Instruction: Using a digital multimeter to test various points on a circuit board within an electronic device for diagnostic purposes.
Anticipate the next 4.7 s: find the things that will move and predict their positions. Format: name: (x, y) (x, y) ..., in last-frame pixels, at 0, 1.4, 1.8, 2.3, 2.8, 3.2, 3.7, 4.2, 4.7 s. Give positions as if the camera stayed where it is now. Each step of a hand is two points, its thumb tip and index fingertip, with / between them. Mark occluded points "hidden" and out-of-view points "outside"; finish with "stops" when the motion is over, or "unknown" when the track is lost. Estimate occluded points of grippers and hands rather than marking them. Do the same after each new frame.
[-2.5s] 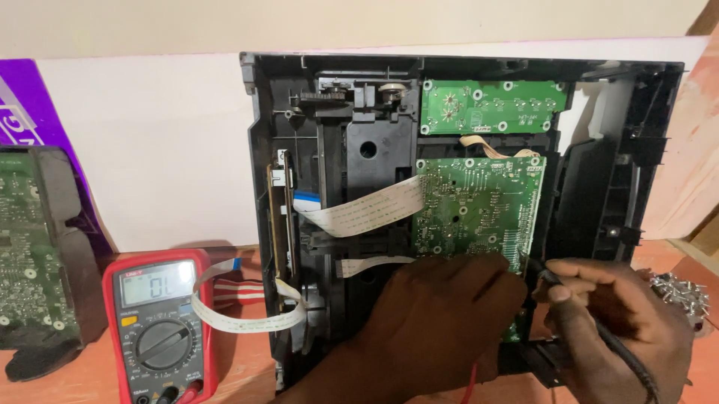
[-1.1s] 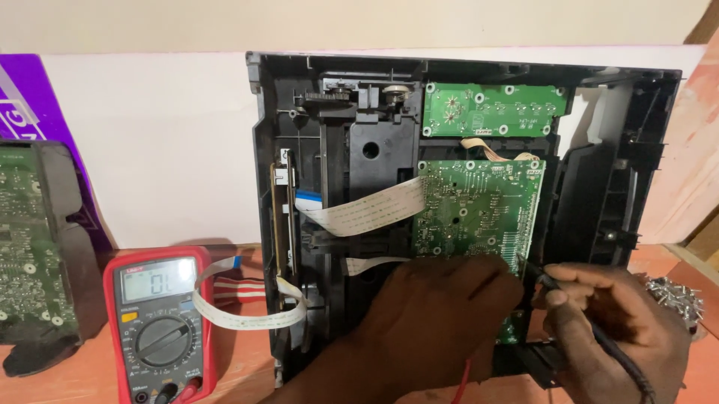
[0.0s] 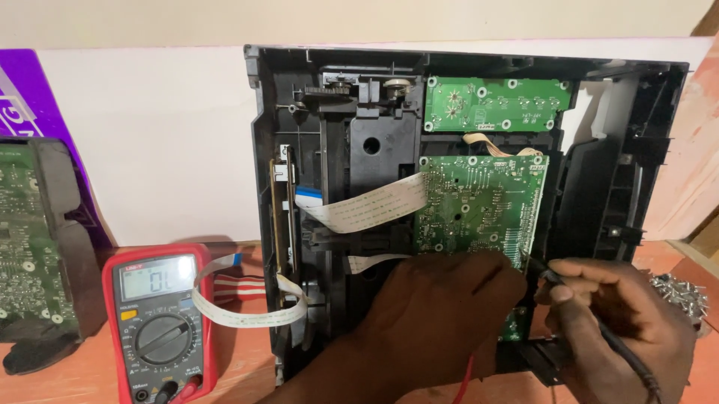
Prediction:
left hand: (496, 326)/(498, 304) (510, 330)/(504, 305) (503, 310)/(507, 303) (531, 339)/(505, 305) (537, 345)/(510, 306) (490, 329)/(503, 311) (496, 324)/(500, 308) (509, 339)/(510, 300) (492, 334)/(507, 306)

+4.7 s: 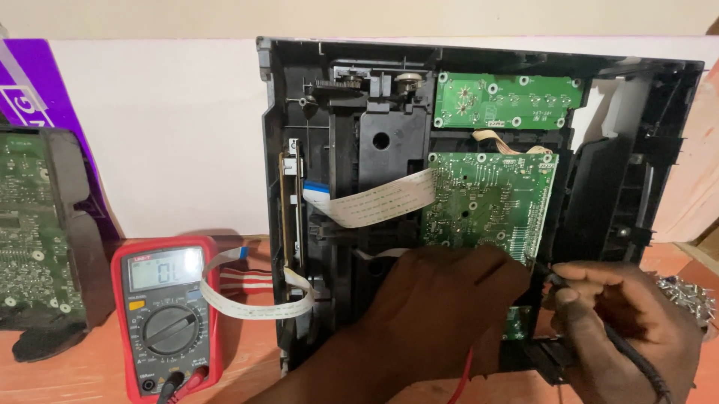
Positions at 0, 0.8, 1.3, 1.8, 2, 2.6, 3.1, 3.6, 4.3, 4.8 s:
left hand: (498, 332)/(514, 305) (480, 331)/(495, 311) (494, 328)/(499, 306) (487, 335)/(492, 321) (483, 329)/(499, 303) (476, 342)/(500, 308) (480, 327)/(498, 304) (479, 326)/(496, 303) (483, 326)/(504, 296) (487, 313)/(501, 316)
right hand: (564, 276)/(561, 267) (564, 281)/(557, 270) (565, 277)/(559, 267) (553, 286)/(555, 269) (548, 288)/(556, 273) (555, 283)/(561, 272) (554, 280)/(558, 272) (554, 283)/(556, 275) (553, 283)/(556, 273) (569, 282)/(559, 273)

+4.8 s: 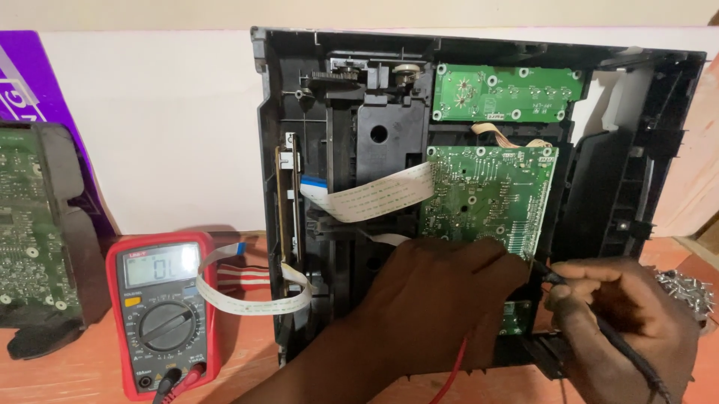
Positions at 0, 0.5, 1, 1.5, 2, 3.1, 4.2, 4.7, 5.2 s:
left hand: (485, 308)/(499, 311) (488, 316)/(502, 303) (488, 324)/(506, 302) (481, 324)/(490, 314) (485, 332)/(488, 313) (473, 325)/(498, 306) (483, 331)/(503, 316) (485, 334)/(494, 312) (488, 324)/(501, 315)

